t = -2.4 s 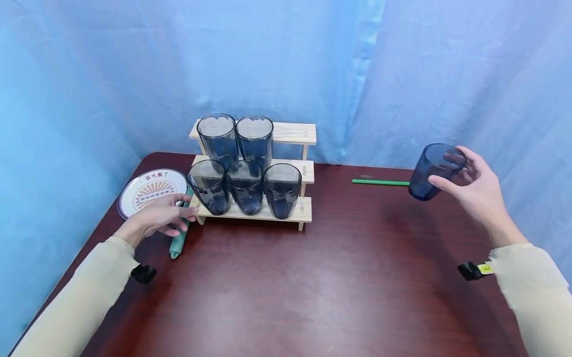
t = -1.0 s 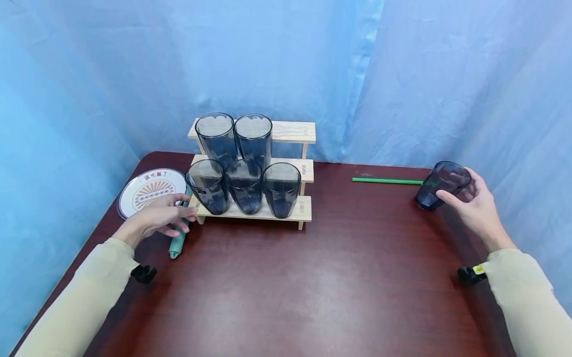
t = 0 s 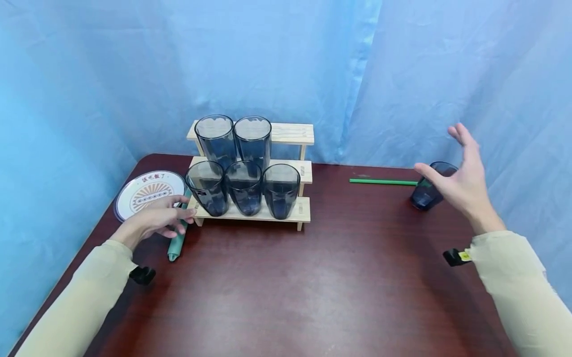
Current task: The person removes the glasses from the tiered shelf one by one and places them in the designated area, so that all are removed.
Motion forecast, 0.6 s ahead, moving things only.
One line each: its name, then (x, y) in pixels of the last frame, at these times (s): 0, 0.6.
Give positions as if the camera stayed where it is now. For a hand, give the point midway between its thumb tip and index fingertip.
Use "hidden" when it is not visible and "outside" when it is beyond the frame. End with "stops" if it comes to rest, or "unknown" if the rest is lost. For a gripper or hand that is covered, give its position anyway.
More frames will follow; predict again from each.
right hand: (439, 146) (317, 123)

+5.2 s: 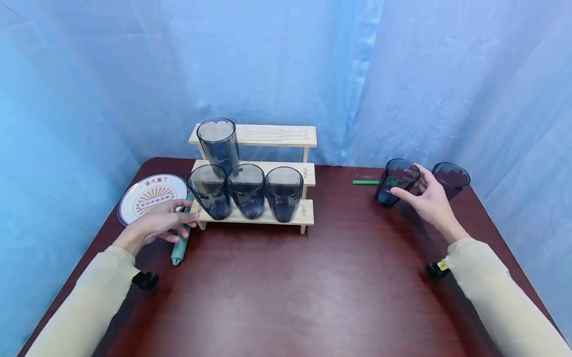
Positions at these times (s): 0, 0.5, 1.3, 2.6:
right hand: (409, 175) (407, 173) (405, 159) (251, 123)

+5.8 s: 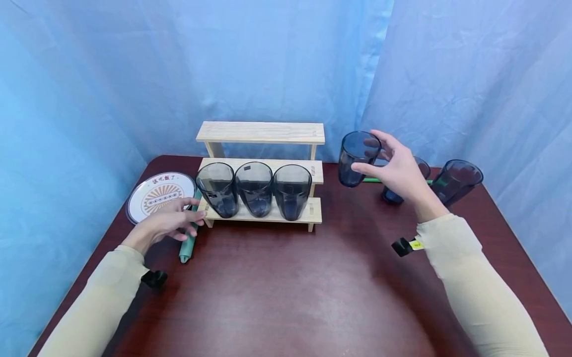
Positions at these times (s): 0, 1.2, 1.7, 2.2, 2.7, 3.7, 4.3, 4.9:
dark blue-gray glass: (358, 159) (359, 179) stops
right hand: (365, 147) (366, 169) (367, 169) (366, 169) (352, 172) (305, 183) (299, 184) (299, 185)

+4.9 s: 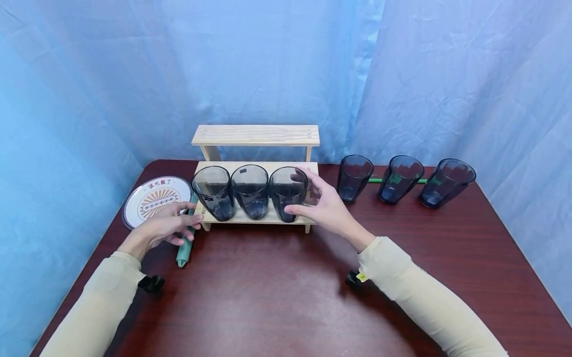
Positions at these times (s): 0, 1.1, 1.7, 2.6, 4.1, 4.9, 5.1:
dark blue-gray glass: (288, 194) (385, 193) (443, 208) (455, 211) (448, 209) stops
right hand: (295, 187) (393, 187) (457, 200) (470, 204) (475, 201) (432, 175) (390, 177)

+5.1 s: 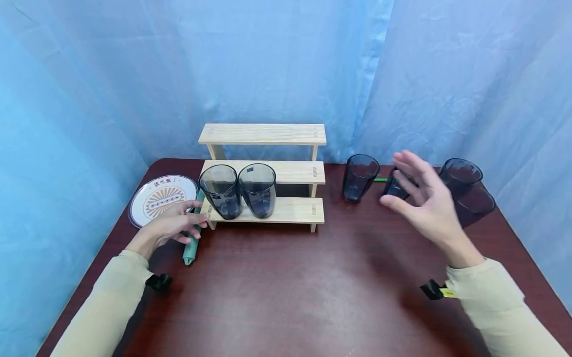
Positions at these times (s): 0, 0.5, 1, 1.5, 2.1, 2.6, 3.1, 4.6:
dark blue-gray glass: (257, 190) (257, 190) (257, 190) (256, 190) (256, 190) (256, 190) (270, 188) (409, 204)
right hand: (398, 176) (311, 179) (272, 181) (262, 182) (262, 182) (262, 182) (278, 180) (418, 197)

